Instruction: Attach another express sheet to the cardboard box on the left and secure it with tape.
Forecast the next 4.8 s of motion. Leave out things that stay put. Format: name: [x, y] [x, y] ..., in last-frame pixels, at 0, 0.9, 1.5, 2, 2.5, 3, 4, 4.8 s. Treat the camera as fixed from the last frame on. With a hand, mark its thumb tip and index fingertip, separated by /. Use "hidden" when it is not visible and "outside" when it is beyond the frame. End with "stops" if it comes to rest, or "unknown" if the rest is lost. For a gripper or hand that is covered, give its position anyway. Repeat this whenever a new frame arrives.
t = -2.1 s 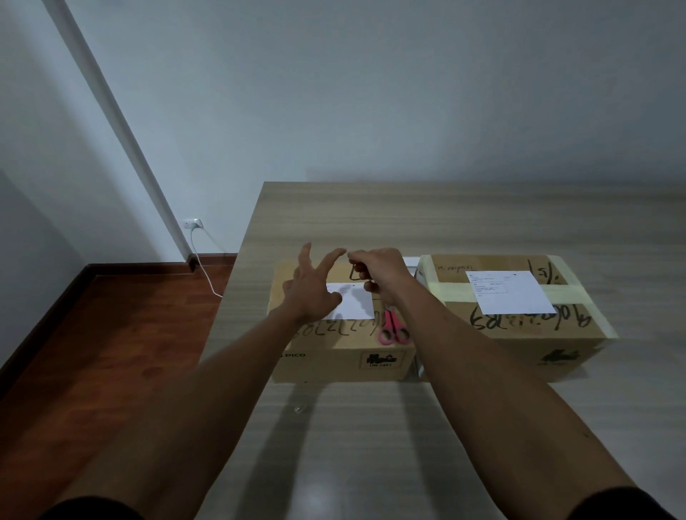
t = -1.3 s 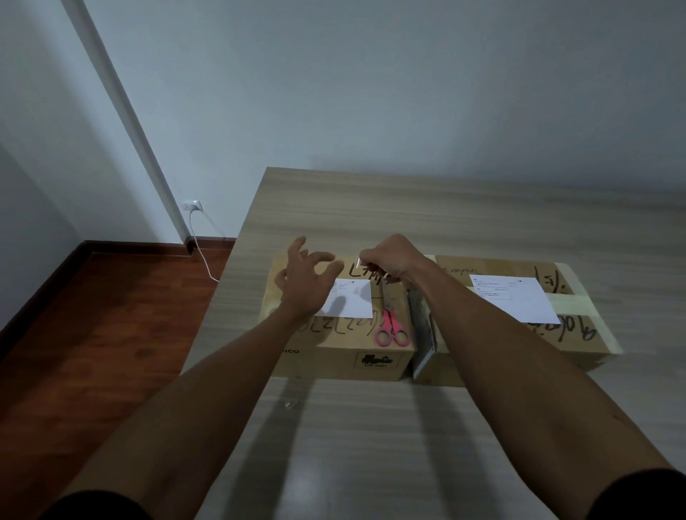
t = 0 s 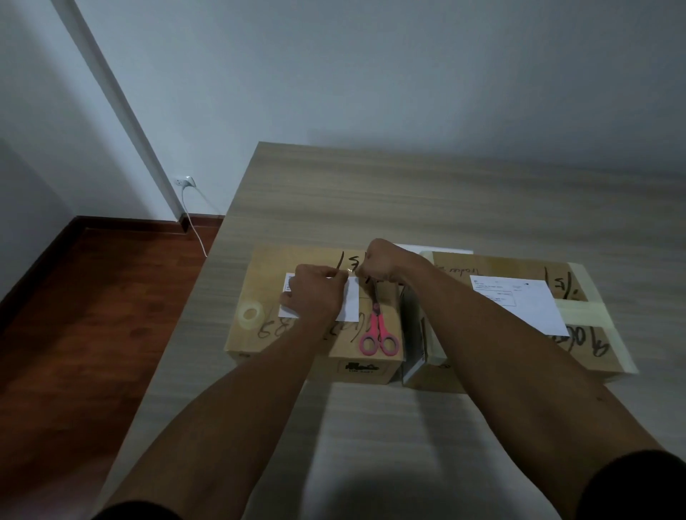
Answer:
small roll of clear tape: [250, 314] [250, 314] [250, 314] [249, 316] [249, 318] [282, 283] [291, 294] [314, 307]
left hand: [343, 269]/[339, 272] [344, 278]/[338, 279] [334, 264]/[314, 254] [274, 285]/[268, 276] [261, 327]/[249, 315] [271, 302]/[272, 286] [297, 290]/[285, 321] [323, 310]/[322, 265]
right hand: [363, 276]/[374, 274] [359, 278]/[370, 265] [355, 275]/[375, 264] [324, 286]/[330, 286] [294, 310]/[297, 308] [295, 285]/[290, 266] [329, 258]/[328, 268] [324, 257]/[320, 260]

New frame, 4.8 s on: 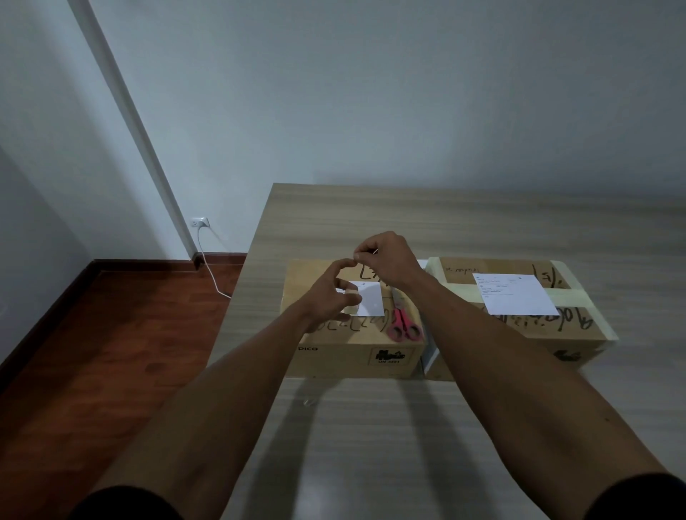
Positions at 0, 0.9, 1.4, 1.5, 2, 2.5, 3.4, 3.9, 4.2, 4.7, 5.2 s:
pink-handled scissors: [400, 318] [398, 313] [399, 310] [398, 304] [367, 290] [363, 291] [405, 317] [402, 325] stops
small roll of clear tape: [349, 301] [355, 315] [344, 312] [338, 307] [302, 291] [318, 296] hidden hidden hidden hidden hidden
short strip of clear tape: hidden hidden hidden hidden hidden hidden hidden [330, 252] [340, 246] [343, 252] [344, 259]
left hand: [360, 299]/[356, 264] [361, 318]/[359, 279] [348, 319]/[347, 280] [341, 314]/[342, 275] [308, 287]/[312, 251] [320, 300]/[336, 265] [312, 330]/[311, 267] [323, 276]/[334, 254] [332, 264]/[347, 248] [336, 266]/[348, 253] [327, 305]/[319, 258]
right hand: [357, 257]/[354, 260] [398, 336]/[406, 325] [399, 323]/[410, 316] [400, 309]/[413, 306] [369, 310]/[382, 313] [370, 315]/[384, 314] [399, 332]/[411, 328] [367, 270]/[358, 267] [348, 262]/[340, 244] [344, 256]/[344, 262] [348, 270]/[349, 275]

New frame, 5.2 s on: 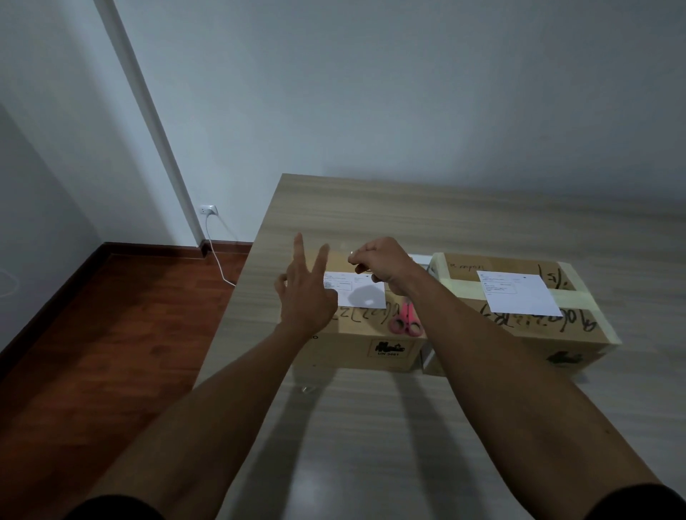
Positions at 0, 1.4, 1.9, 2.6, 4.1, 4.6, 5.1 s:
small roll of clear tape: hidden [299, 306] [299, 306] [299, 306] [308, 292] [339, 264] [347, 264]
short strip of clear tape: [348, 250] [381, 304] [381, 304] [381, 307] hidden hidden hidden
left hand: [329, 294]/[323, 247] [373, 303]/[373, 311] [371, 304]/[374, 314] [373, 304]/[358, 304] [312, 298]/[309, 292] [342, 267]/[346, 266] [343, 277]/[340, 258]
right hand: [352, 261]/[353, 265] [391, 307]/[397, 308] [397, 309]/[398, 303] [383, 308]/[396, 292] [345, 294]/[336, 279] [348, 265]/[344, 257] [354, 273]/[356, 242]

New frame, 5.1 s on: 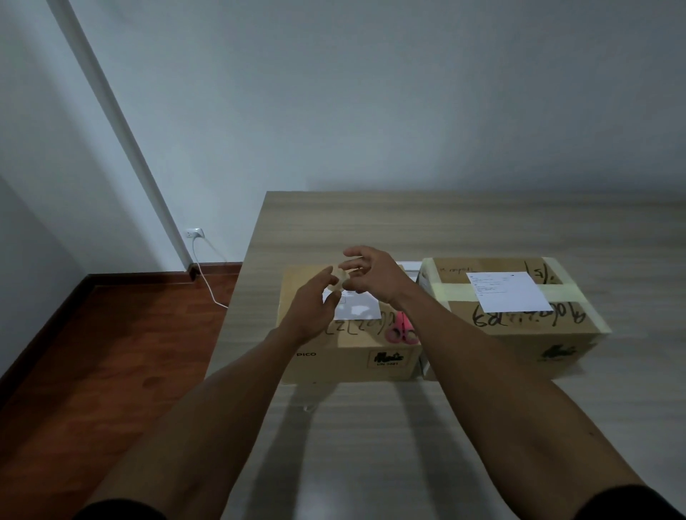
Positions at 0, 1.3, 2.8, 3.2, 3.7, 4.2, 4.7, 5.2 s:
left hand: [336, 291]/[331, 272] [337, 289]/[336, 271] [330, 292]/[328, 282] [334, 282]/[334, 286] [336, 285]/[331, 285] [333, 282]/[328, 280] stops

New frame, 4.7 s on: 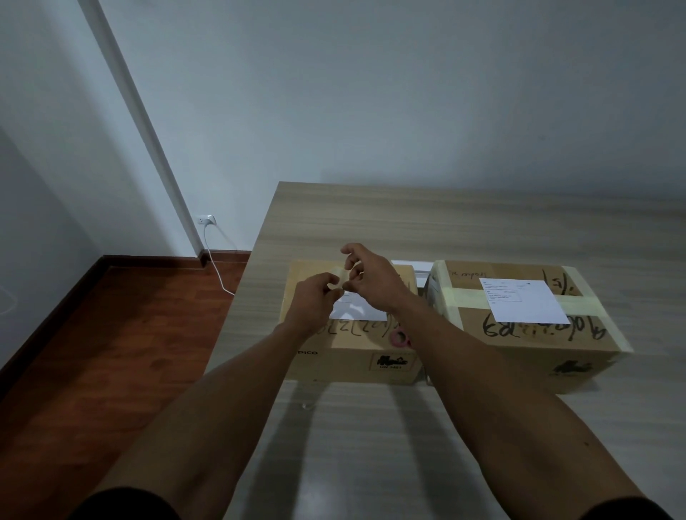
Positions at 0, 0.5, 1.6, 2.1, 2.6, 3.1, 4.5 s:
left hand: [335, 289]/[333, 283] [338, 286]/[334, 278] [341, 289]/[336, 282] [345, 293]/[341, 287] stops
right hand: [348, 286]/[343, 255] [350, 282]/[346, 255] [353, 286]/[349, 260] [354, 292]/[349, 263] [354, 294]/[348, 263] [355, 296]/[351, 268] [362, 274]/[365, 281]

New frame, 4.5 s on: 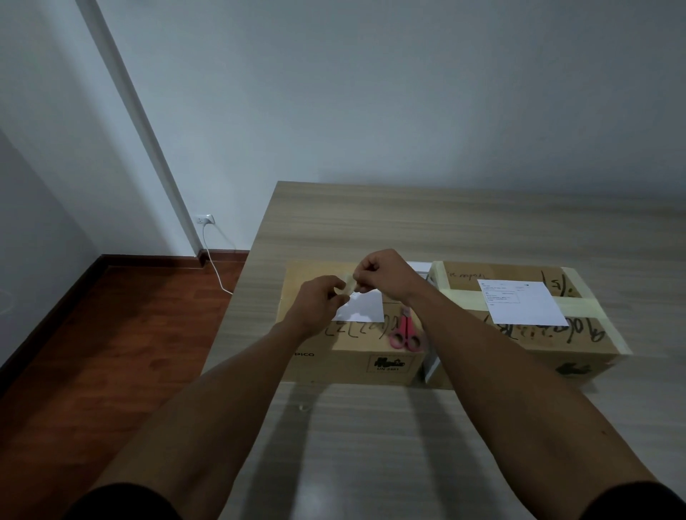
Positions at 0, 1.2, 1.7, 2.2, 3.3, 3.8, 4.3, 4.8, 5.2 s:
pink-handled scissors: [405, 327] [405, 327] [405, 327] [405, 327] [405, 327] [405, 327] [405, 327] [404, 335] [390, 328]
small roll of clear tape: [347, 286] [348, 284] [346, 284] [344, 292] [352, 297] [360, 301] [356, 309] [352, 310] [344, 313]
left hand: [344, 296]/[340, 287] [348, 290]/[345, 293] [353, 278]/[343, 297] [355, 283]/[344, 302] [363, 293]/[343, 273] [372, 298]/[359, 260] [367, 308]/[359, 268] [356, 302]/[347, 273] [347, 306]/[339, 277]
right hand: [359, 276]/[361, 282] [359, 271]/[355, 279] [363, 261]/[356, 269] [363, 259]/[363, 268] [366, 252]/[366, 257] [361, 255]/[356, 255] [372, 259]/[383, 244] [396, 338]/[402, 335] [396, 349]/[409, 336]

